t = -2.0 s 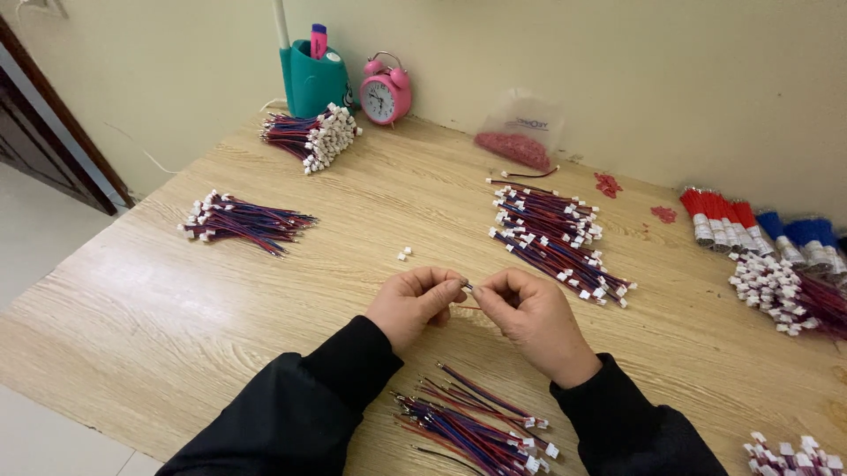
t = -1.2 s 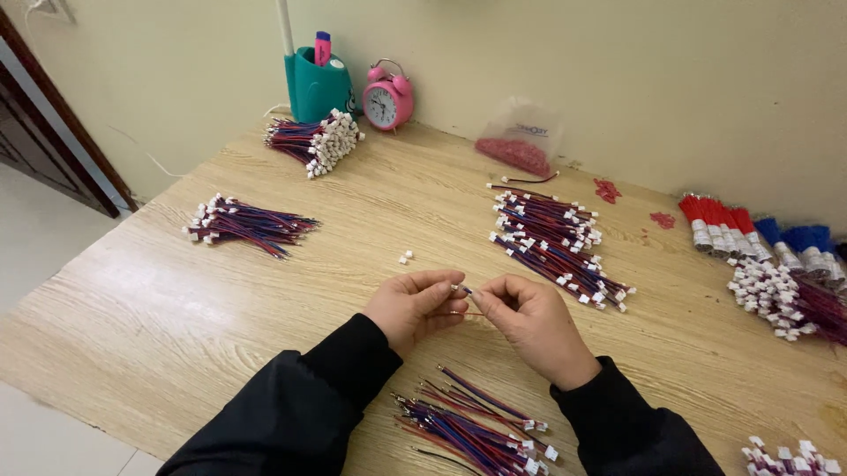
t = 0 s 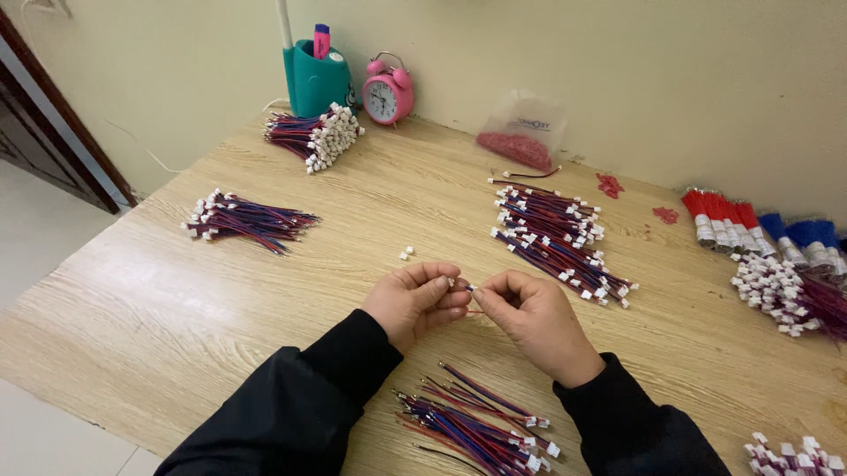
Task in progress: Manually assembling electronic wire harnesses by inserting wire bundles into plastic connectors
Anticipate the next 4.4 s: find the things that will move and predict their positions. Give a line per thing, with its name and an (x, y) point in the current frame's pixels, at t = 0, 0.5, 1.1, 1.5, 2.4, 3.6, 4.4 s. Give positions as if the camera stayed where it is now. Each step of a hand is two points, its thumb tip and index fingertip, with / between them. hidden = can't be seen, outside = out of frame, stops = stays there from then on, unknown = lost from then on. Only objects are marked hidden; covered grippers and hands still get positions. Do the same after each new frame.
small white plastic connector: (450, 282) (454, 283) (456, 286) (461, 287) stops
left hand: (447, 282)/(457, 272) (456, 287)/(459, 271) (451, 287)/(457, 274) (454, 288)/(456, 271) stops

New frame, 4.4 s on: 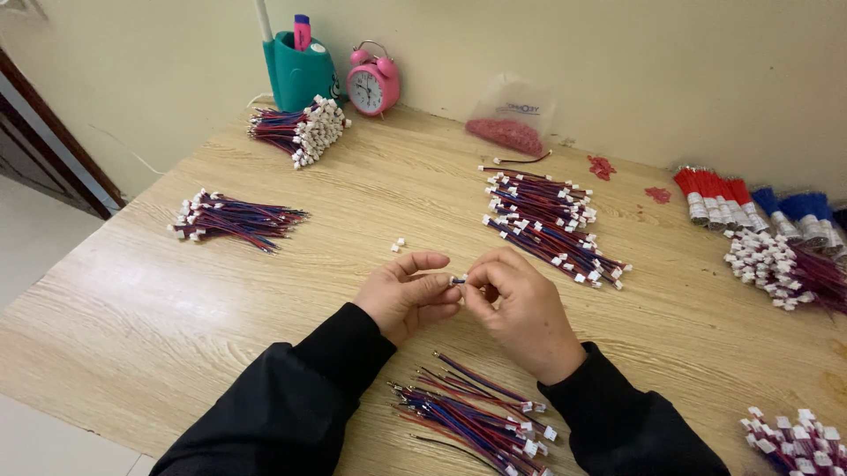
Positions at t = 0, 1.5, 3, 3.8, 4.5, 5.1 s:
red, blue and black wire harness: (466, 282) (486, 238) stops
small white plastic connector: (453, 280) (458, 221) stops
red, blue and black wire harness: hidden (501, 362) (485, 279) (463, 290) (465, 275) (466, 270)
left hand: (447, 281)/(443, 265) (478, 354)/(472, 345) (453, 283)/(460, 286) (454, 288)/(459, 289) (451, 269)/(451, 269) (447, 266)/(448, 268)
right hand: (464, 285)/(467, 291) (523, 361)/(513, 348) (519, 278)/(508, 275) (466, 287)/(464, 289) (475, 277)/(472, 284) (473, 270)/(468, 275)

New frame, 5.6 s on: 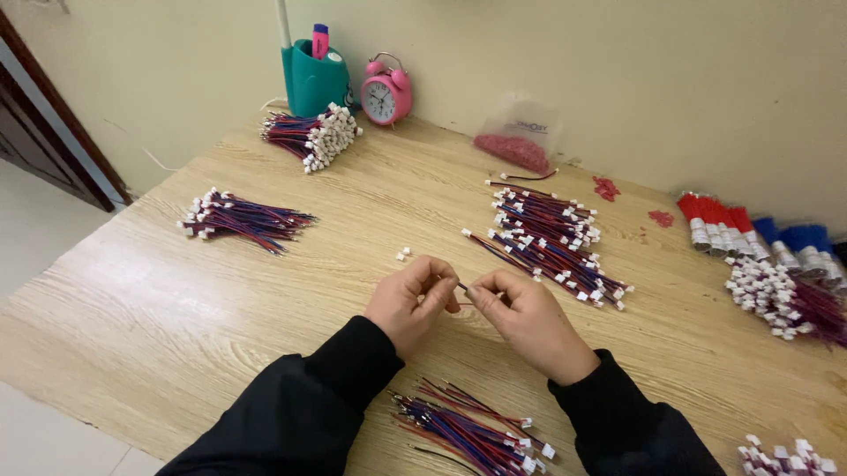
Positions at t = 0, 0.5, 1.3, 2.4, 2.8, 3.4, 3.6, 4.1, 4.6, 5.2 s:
small white plastic connector: (400, 257) (400, 257) (404, 252) (453, 279) (455, 285) stops
left hand: (452, 281)/(456, 284) (395, 257)/(397, 251) (400, 260)/(394, 251) (449, 282)/(454, 275) (455, 283)/(455, 282) (456, 287)/(457, 283) (455, 287)/(456, 284) (457, 282)/(459, 280) (451, 277)/(454, 276) (455, 285)/(457, 282)

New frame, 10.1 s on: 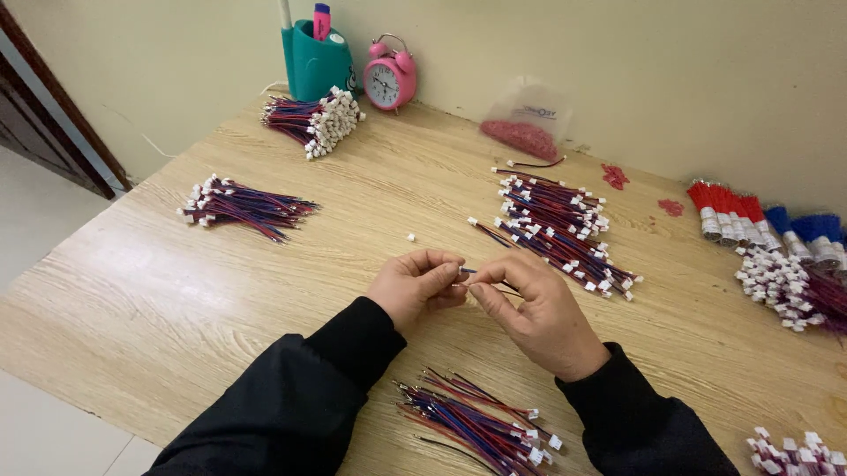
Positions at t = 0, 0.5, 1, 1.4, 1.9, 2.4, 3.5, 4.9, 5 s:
red, blue and black wire harness: (476, 275) (480, 277) (480, 282) (500, 274) (514, 270) stops
small white plastic connector: (461, 270) (463, 274) (467, 280) (475, 268) (486, 263) stops
red, blue and black wire harness: hidden hidden hidden hidden (490, 401) (506, 329) (497, 301) (479, 283) (479, 279)
left hand: (456, 267)/(460, 262) (459, 271)/(462, 266) (462, 276)/(467, 272) (459, 276)/(460, 255) (468, 285)/(471, 270) (449, 253)/(451, 231) (477, 302)/(481, 296) (465, 278)/(464, 276) (462, 274)/(462, 273)
right hand: (474, 284)/(470, 284) (481, 280)/(486, 287) (478, 284)/(484, 289) (495, 274)/(497, 270) (531, 417)/(524, 388) (549, 344)/(541, 338) (514, 307)/(506, 296) (494, 285)/(490, 292) (496, 286)/(490, 289)

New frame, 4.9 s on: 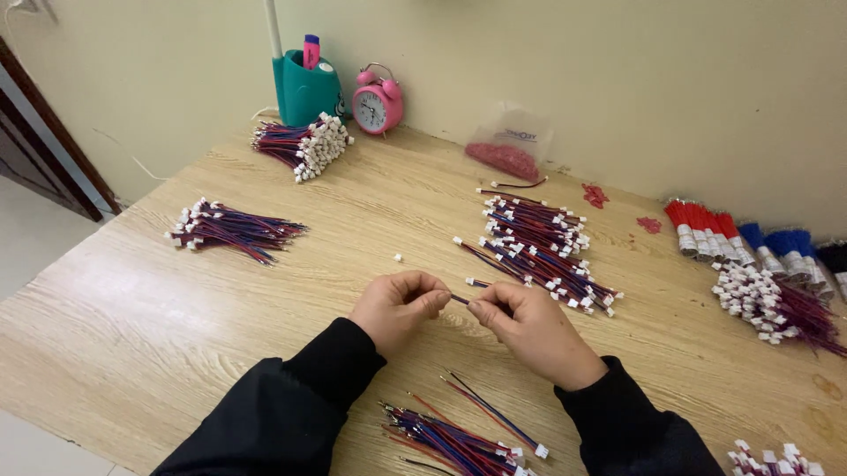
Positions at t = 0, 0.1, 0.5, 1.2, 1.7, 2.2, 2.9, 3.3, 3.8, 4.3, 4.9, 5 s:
small white plastic connector: (398, 258) (398, 258) (398, 258) (398, 258) (419, 272) (442, 289) (458, 297) (461, 303) (462, 301) (463, 300) (447, 291) (446, 290)
left hand: (448, 295)/(447, 293) (446, 291)/(446, 291) (449, 298)/(450, 293) (378, 265)/(380, 252) (403, 254)/(394, 260) (443, 296)/(448, 280) (458, 302)/(455, 296) (457, 300)/(456, 297) (461, 296)/(457, 295) (459, 292)/(459, 293) (444, 288)/(453, 280) (443, 288)/(450, 279)

